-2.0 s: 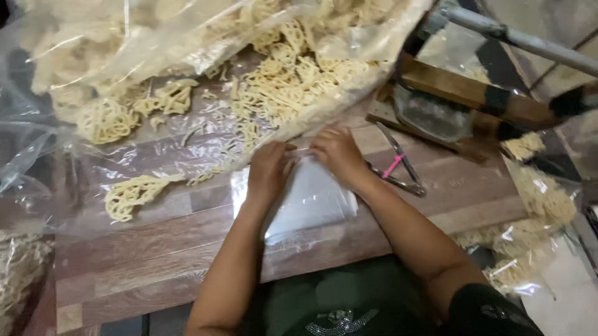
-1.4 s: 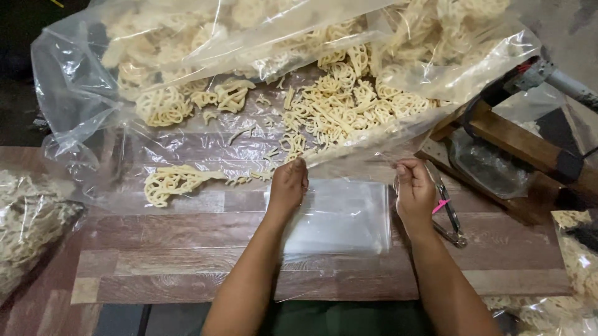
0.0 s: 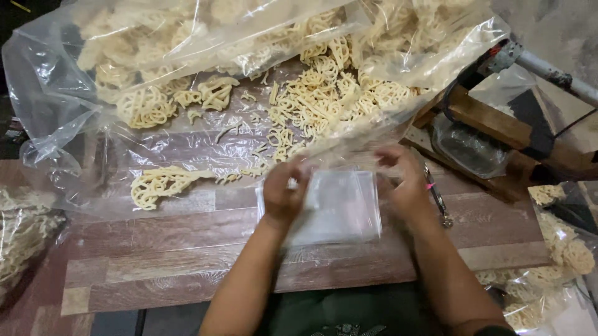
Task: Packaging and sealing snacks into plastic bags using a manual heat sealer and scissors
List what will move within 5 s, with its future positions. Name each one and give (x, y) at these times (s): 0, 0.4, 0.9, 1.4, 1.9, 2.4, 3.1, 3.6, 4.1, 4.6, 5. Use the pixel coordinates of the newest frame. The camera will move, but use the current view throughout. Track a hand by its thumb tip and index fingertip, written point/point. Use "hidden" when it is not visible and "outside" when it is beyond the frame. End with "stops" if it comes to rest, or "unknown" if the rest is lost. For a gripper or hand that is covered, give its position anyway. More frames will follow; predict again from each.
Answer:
metal tongs with pink band: (433, 189) (433, 189) (433, 189) (394, 150) (308, 74) (316, 112) (337, 142) (315, 144) (305, 105) (337, 152) (336, 159)
small clear plastic bag: (341, 177) (325, 193) (306, 183) (250, 142) (245, 133) (239, 135) (240, 141) (238, 141) (230, 138) (242, 144) (259, 140)
round lattice cracker: hidden hidden hidden hidden hidden hidden hidden hidden (266, 99) (284, 147) (259, 138)
left hand: (309, 165)/(310, 169) (338, 189)/(333, 177) (298, 172)/(308, 162) (255, 143)/(255, 131) (255, 142)/(255, 131) (255, 141)/(255, 133) (259, 145)/(258, 130) (262, 144)/(261, 128) (242, 141)/(238, 126) (254, 146)/(249, 125) (286, 155)/(281, 131)
right hand: (369, 176)/(376, 154) (320, 212)/(326, 177) (393, 186)/(405, 154) (388, 172)/(392, 120) (296, 84)/(307, 57) (315, 130)/(323, 92) (336, 161)/(342, 151) (324, 167)/(315, 142) (297, 115)/(289, 94) (337, 169)/(334, 140) (338, 172)/(331, 146)

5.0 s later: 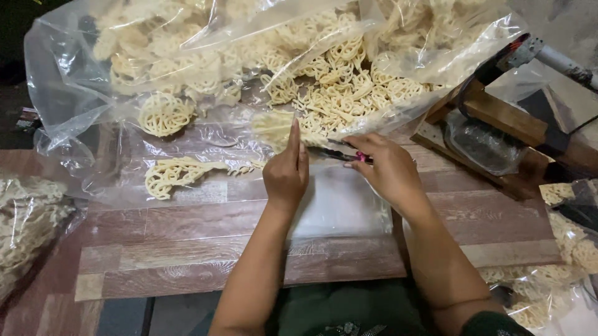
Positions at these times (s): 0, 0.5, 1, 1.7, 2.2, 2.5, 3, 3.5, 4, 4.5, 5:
metal tongs with pink band: (351, 153) (350, 156) (376, 163) (444, 162) (463, 174) (417, 118) (310, 103) (392, 115) (388, 162) (385, 170) (427, 184)
small clear plastic bag: (275, 133) (279, 132) (279, 126) (422, 155) (423, 219) (311, 176) (266, 166) (303, 195) (317, 206) (316, 209) (349, 191)
round lattice cracker: (275, 131) (281, 130) (277, 124) (422, 155) (424, 216) (310, 171) (264, 162) (301, 196) (309, 216) (310, 218) (346, 200)
lattice cracker piece: hidden hidden hidden hidden hidden hidden (289, 94) (337, 102) (337, 185) (327, 187) (356, 173)
left hand: (300, 148)/(296, 124) (304, 148)/(299, 123) (305, 149)/(309, 127) (423, 157)/(428, 108) (410, 221)/(398, 205) (310, 181)/(311, 158) (257, 171)/(260, 146) (294, 209)/(301, 176) (308, 209)/(317, 177) (307, 204)/(311, 177) (341, 202)/(340, 150)
right hand: (352, 167)/(345, 141) (350, 169)/(345, 146) (374, 179)/(373, 149) (433, 172)/(456, 156) (457, 181)/(465, 155) (434, 112)/(428, 128) (306, 107)/(324, 90) (396, 126)/(386, 119) (387, 181)/(400, 170) (387, 187)/(380, 163) (415, 187)/(454, 149)

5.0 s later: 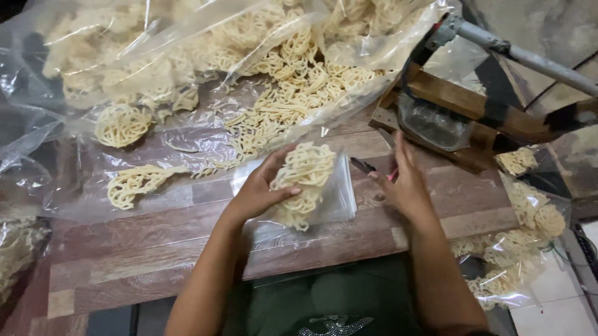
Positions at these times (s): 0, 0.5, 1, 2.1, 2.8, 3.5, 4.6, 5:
metal tongs with pink band: (385, 168) (400, 173) stops
small clear plastic bag: (304, 182) (365, 179) (419, 155) (479, 120) (466, 156) (455, 190) hidden hidden
small clear plastic bag: hidden hidden hidden hidden hidden (319, 190) (319, 190) (308, 183)
round lattice cracker: (301, 191) (362, 186) (412, 164) (470, 127) (457, 157) (451, 198) hidden hidden
lattice cracker piece: (308, 164) (365, 175) (420, 155) (490, 108) (467, 150) (464, 185) hidden hidden
left hand: (297, 194)/(291, 143) (354, 160)/(362, 148) (403, 122)/(407, 103) (477, 53)/(475, 53) (439, 126)/(443, 130) (464, 186)/(450, 168) (312, 176)/(311, 156) (306, 161)/(309, 147)
right hand: (366, 171)/(403, 132) (402, 154)/(399, 151) (472, 132)/(477, 116) (558, 88)/(551, 93) (546, 150)/(543, 154) (470, 200)/(491, 169) (419, 178)/(421, 173) (327, 153)/(326, 155)

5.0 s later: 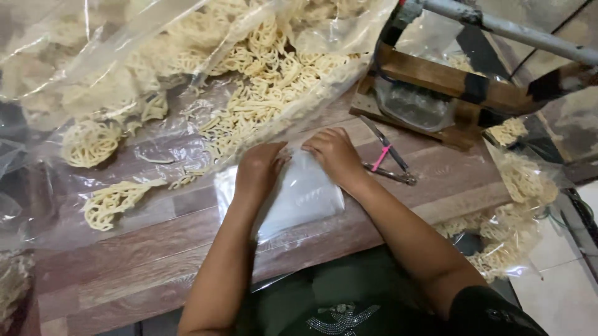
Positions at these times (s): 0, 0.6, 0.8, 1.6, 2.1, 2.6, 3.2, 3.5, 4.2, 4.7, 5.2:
metal tongs with pink band: (383, 157) (383, 157) (383, 157) (383, 157) (383, 157) (381, 157) (297, 27) (280, 80) (282, 113) (269, 93) (257, 75)
small clear plastic bag: (285, 185) (290, 159) (291, 146) (262, 207) (281, 193) (173, 169) (162, 149) (164, 146) (169, 139) (164, 126) (166, 133)
round lattice cracker: hidden hidden hidden hidden hidden hidden (264, 37) (238, 74) (201, 136) (196, 129) (197, 134)
left hand: (285, 159)/(286, 144) (244, 138)/(255, 159) (241, 134)/(249, 143) (251, 185)/(240, 179) (295, 192)/(314, 174) (183, 134)/(188, 135) (186, 123)/(194, 120) (186, 122)/(192, 119) (189, 120)/(195, 103) (177, 108)/(187, 105) (180, 111)/(188, 103)
right hand: (305, 148)/(305, 151) (351, 123)/(337, 127) (346, 126)/(345, 121) (274, 205)/(279, 171) (330, 192)/(332, 151) (386, 178)/(392, 138) (310, 49)/(289, 17) (297, 92)/(290, 76) (298, 140)/(294, 108) (281, 34)/(269, 22) (276, 79)/(262, 66)

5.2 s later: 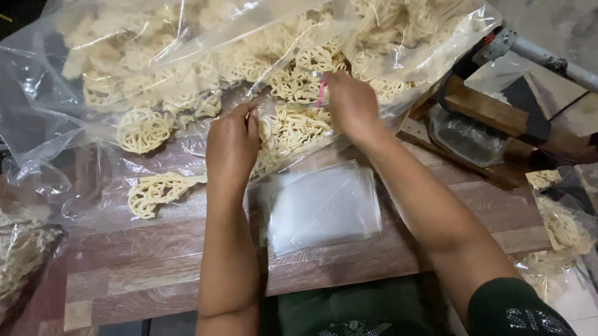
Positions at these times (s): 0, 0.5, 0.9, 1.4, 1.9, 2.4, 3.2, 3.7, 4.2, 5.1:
metal tongs with pink band: (323, 90) (328, 109) (325, 144) (347, 119) (305, 96) (304, 110) (305, 113) (320, 147) (374, 138) (351, 101)
small clear plastic bag: (262, 138) (258, 139) (265, 132) (254, 137) (246, 134) (243, 136) (236, 130) (247, 131) (290, 131) (279, 127)
round lattice cracker: (265, 140) (262, 144) (275, 150) (252, 152) (245, 151) (244, 150) (235, 150) (239, 138) (290, 141) (279, 138)
lattice cracker piece: (297, 84) (272, 75) (247, 105) hidden hidden hidden hidden hidden hidden hidden
lattice cracker piece: hidden hidden hidden hidden (274, 86) (262, 105) (251, 99) (242, 124) hidden hidden
left hand: (256, 116)/(261, 109) (251, 116)/(257, 107) (270, 116)/(278, 95) (232, 106)/(239, 91) (217, 104)/(224, 90) (217, 106)/(224, 92) (208, 107)/(213, 90) (287, 124)/(290, 106) (284, 112)/(296, 92) (250, 89)/(263, 75)
right hand: (340, 96)/(327, 81) (353, 131)/(339, 108) (338, 152)/(325, 145) (358, 146)/(358, 116) (311, 123)/(319, 99) (320, 132)/(318, 112) (326, 128)/(316, 109) (333, 161)/(325, 142) (380, 165)/(380, 132) (362, 124)/(349, 92)

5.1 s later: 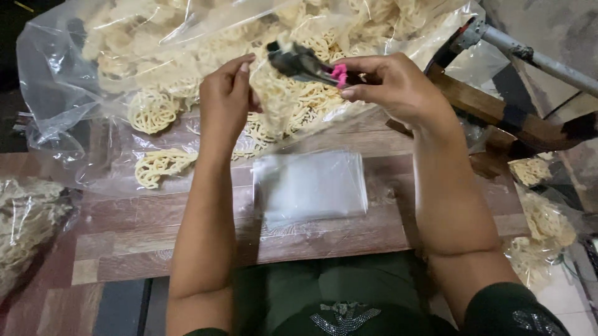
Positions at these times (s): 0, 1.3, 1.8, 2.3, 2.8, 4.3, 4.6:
metal tongs with pink band: (327, 72) (405, 194) stops
small clear plastic bag: (271, 103) (391, 155) (401, 177) (427, 170) (443, 147) (510, 129) (470, 148)
round lattice cracker: (271, 112) (391, 167) (399, 184) (425, 178) (439, 154) (507, 132) (460, 147)
left hand: (246, 66)/(258, 55) (392, 154)/(396, 107) (406, 178)/(398, 143) (420, 147)/(428, 136) (429, 125)/(437, 114) (505, 99)/(498, 98) (438, 112)/(435, 114)
right hand: (341, 98)/(333, 71) (413, 148)/(413, 141) (438, 156)/(442, 136) (460, 154)/(454, 143) (486, 137)/(495, 115) (568, 117)/(597, 121) (592, 151)/(553, 158)

